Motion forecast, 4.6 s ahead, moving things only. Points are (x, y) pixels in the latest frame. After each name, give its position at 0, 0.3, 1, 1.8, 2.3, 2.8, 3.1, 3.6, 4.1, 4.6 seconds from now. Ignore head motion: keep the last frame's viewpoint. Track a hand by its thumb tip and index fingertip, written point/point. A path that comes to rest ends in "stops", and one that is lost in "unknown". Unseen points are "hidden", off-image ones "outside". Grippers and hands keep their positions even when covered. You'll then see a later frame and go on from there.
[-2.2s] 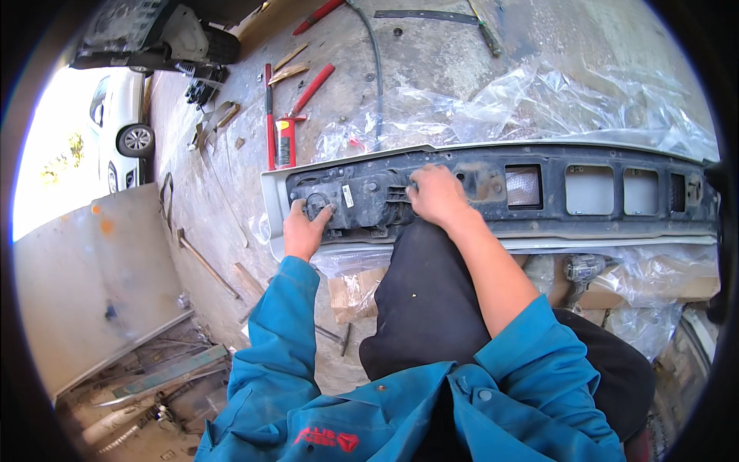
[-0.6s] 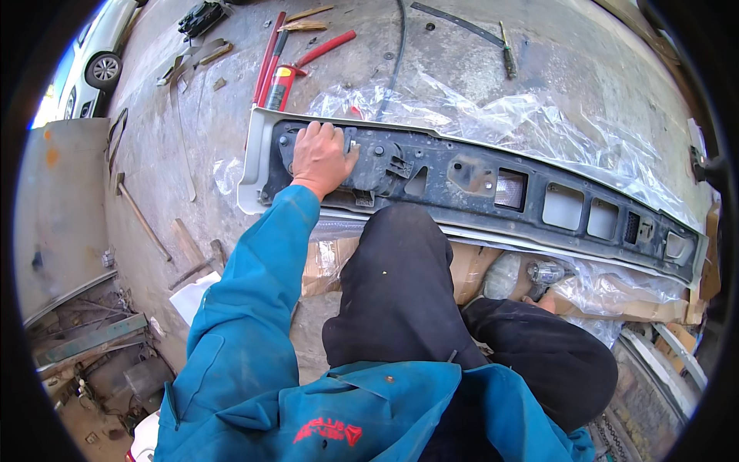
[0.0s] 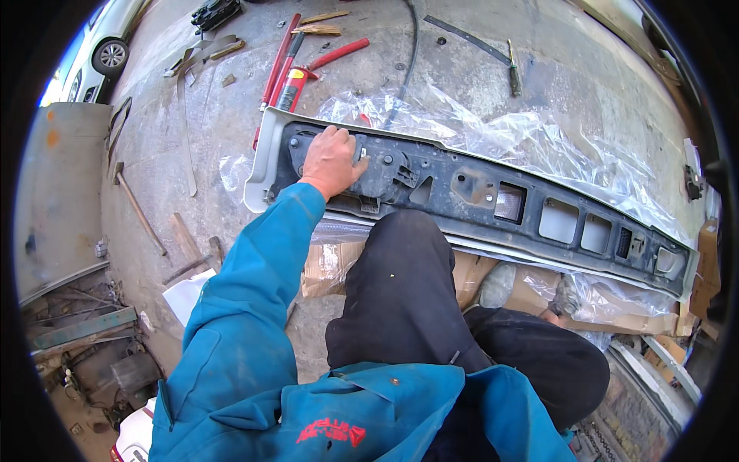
cordless impact driver: (562, 300) (583, 288) (479, 90) (352, 107) (333, 112) (324, 112) (332, 115) (320, 107) (310, 103) (315, 106)
left hand: (365, 159)/(350, 149) (363, 156)/(351, 151) (387, 164)/(386, 164) (390, 168)/(389, 166) stops
right hand: (536, 311)/(549, 307) (567, 306)/(572, 304) (495, 128)/(492, 107) (382, 118)/(382, 110) (368, 114)/(369, 109) (359, 114)/(357, 109) (365, 120)/(365, 113) (358, 108)/(357, 108) (353, 100)/(352, 102) (354, 100)/(352, 100)

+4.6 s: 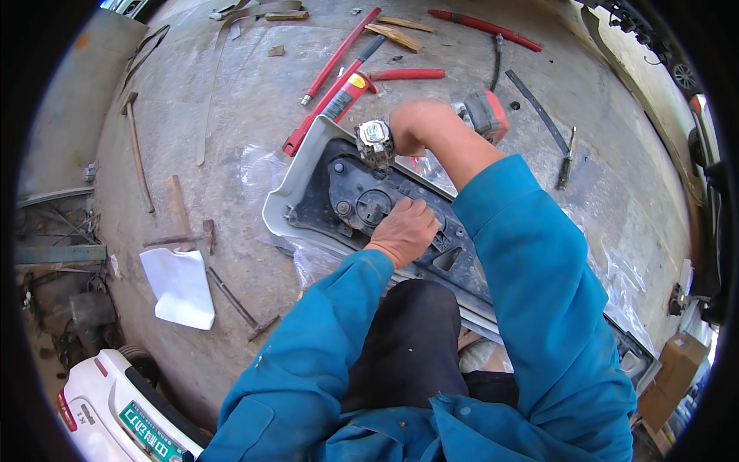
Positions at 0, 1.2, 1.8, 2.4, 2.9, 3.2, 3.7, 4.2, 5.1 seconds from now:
cordless impact driver: (378, 141) (380, 153) (374, 151) (379, 153) (552, 242) (554, 351) (537, 344) (537, 334) (503, 303)
black fog lamp housing: (381, 210) (377, 210) (366, 216) (369, 216) (380, 207) (385, 201) stops
left hand: (426, 232)/(429, 228) (425, 231)/(426, 227) (420, 230)/(422, 229) (423, 231)/(422, 230) (433, 223)/(425, 222) (435, 217)/(437, 206) (478, 280)/(485, 283) (470, 278)/(480, 277) (434, 258)/(444, 262)
right hand: (420, 149)/(415, 144) (412, 149)/(406, 144) (408, 150)/(402, 140) (411, 137)/(405, 131) (548, 268)/(556, 247) (544, 379)/(567, 346) (526, 367)/(539, 345) (519, 359)/(530, 336) (482, 327)/(491, 304)

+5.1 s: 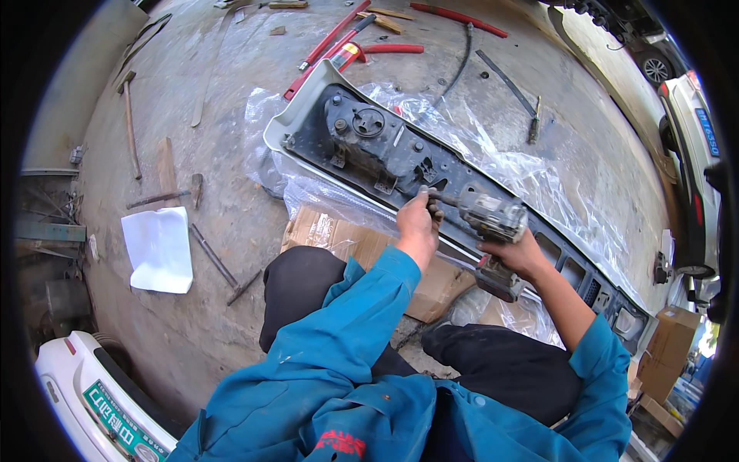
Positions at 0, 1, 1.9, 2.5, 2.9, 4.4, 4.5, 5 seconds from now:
cordless impact driver: (494, 222) (431, 193) (414, 179) (414, 182) (408, 180) (466, 196) (469, 195) (496, 200)
left hand: (422, 187)/(432, 190) (395, 193)/(399, 195) (384, 104)/(373, 99) (386, 112)/(381, 107) (385, 112)/(381, 108) (384, 198)/(363, 194) (390, 196)/(369, 194) (419, 214)/(411, 203)
right hand: (478, 247)/(482, 228) (440, 209)/(450, 202) (439, 187)/(439, 180) (435, 183)/(437, 177) (434, 176)/(434, 171) (478, 220)/(479, 202) (481, 222)/(483, 204) (490, 235)/(487, 206)

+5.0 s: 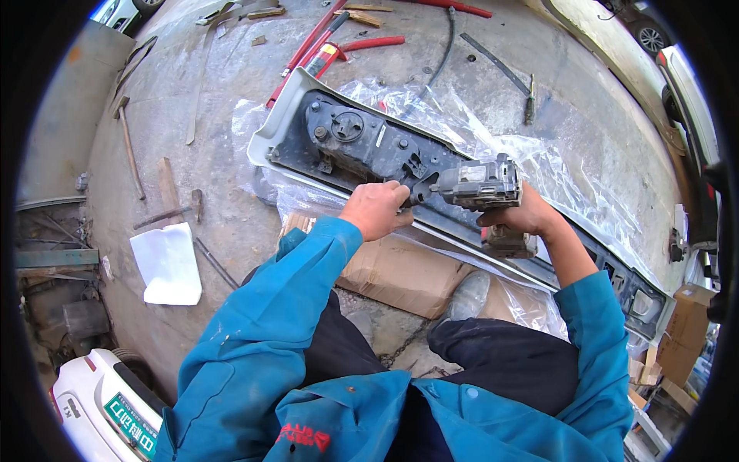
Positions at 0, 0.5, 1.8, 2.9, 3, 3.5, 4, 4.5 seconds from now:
cordless impact driver: (485, 189) (487, 195) (499, 219) (507, 213) (505, 213) (499, 218) (498, 195) (458, 177)
left hand: (408, 211)/(398, 201) (418, 205)/(409, 195) (431, 225)/(420, 208) (434, 233)/(423, 216) (435, 236)/(422, 219) (438, 241)/(426, 223) (383, 180)/(394, 174) (363, 169)/(368, 166)
right hand: (481, 227)/(476, 197) (485, 233)/(480, 206) (499, 250)/(492, 222) (502, 250)/(493, 225) (502, 253)/(492, 227) (500, 258)/(490, 238) (488, 230)/(478, 214) (450, 213)/(443, 198)

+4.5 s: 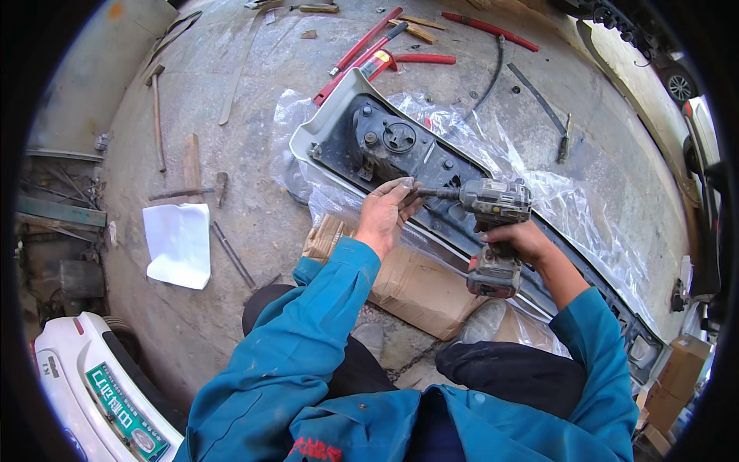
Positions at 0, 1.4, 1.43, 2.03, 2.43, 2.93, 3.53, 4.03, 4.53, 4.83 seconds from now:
cordless impact driver: (497, 206) (394, 163) (393, 161) (385, 138) (376, 135) (379, 145) (372, 150) (481, 147) (570, 325) (557, 354)
black fog lamp housing: (404, 150) (404, 150) (404, 150) (386, 141) (389, 144) (391, 141) (390, 138) (410, 158) stops
long white and black truck bumper: (514, 237) (514, 237) (514, 237) (506, 234) (505, 235) (505, 234) (499, 228) (525, 254) stops
left hand: (406, 183)/(411, 181) (383, 181)/(377, 167) (385, 181)/(378, 168) (379, 188)/(369, 192) (382, 189)/(367, 192) (383, 194)/(370, 192) (381, 193)/(373, 189) (364, 159)/(346, 153) (431, 146)/(417, 142) (425, 148)/(415, 145)
right hand: (484, 240)/(478, 224) (397, 190)/(414, 178) (399, 189)/(415, 177) (398, 162)/(412, 156) (395, 159)/(408, 150) (396, 166)/(410, 160) (395, 169)/(403, 155) (480, 185)/(475, 149) (555, 339)/(560, 328) (540, 367)/(546, 357)

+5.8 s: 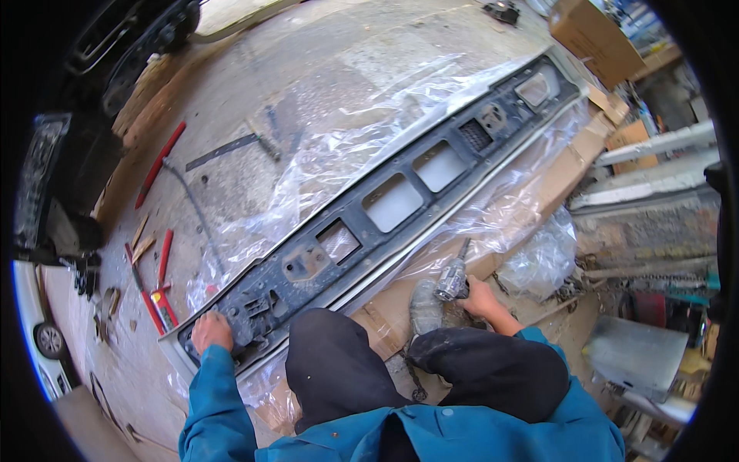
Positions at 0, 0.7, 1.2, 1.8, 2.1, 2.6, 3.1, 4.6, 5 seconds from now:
cordless impact driver: (453, 281) (448, 278) (465, 294) (459, 293) (471, 310) (526, 344) (564, 358) (471, 16) (444, 39)
left hand: (218, 314)/(215, 320) (215, 310)/(210, 315) (349, 302)/(335, 269) (341, 291)/(333, 260) (357, 307)/(346, 267) (388, 239)/(375, 225) (145, 303)/(151, 310) outside (503, 5)/(499, 6)
right hand: (456, 302)/(467, 283) (453, 302)/(466, 285) (466, 317)/(482, 302) (464, 320)/(479, 295) (475, 332)/(489, 307) (518, 368)/(521, 352) (551, 393)/(551, 382) outside/(460, 15) (438, 26)/(438, 40)

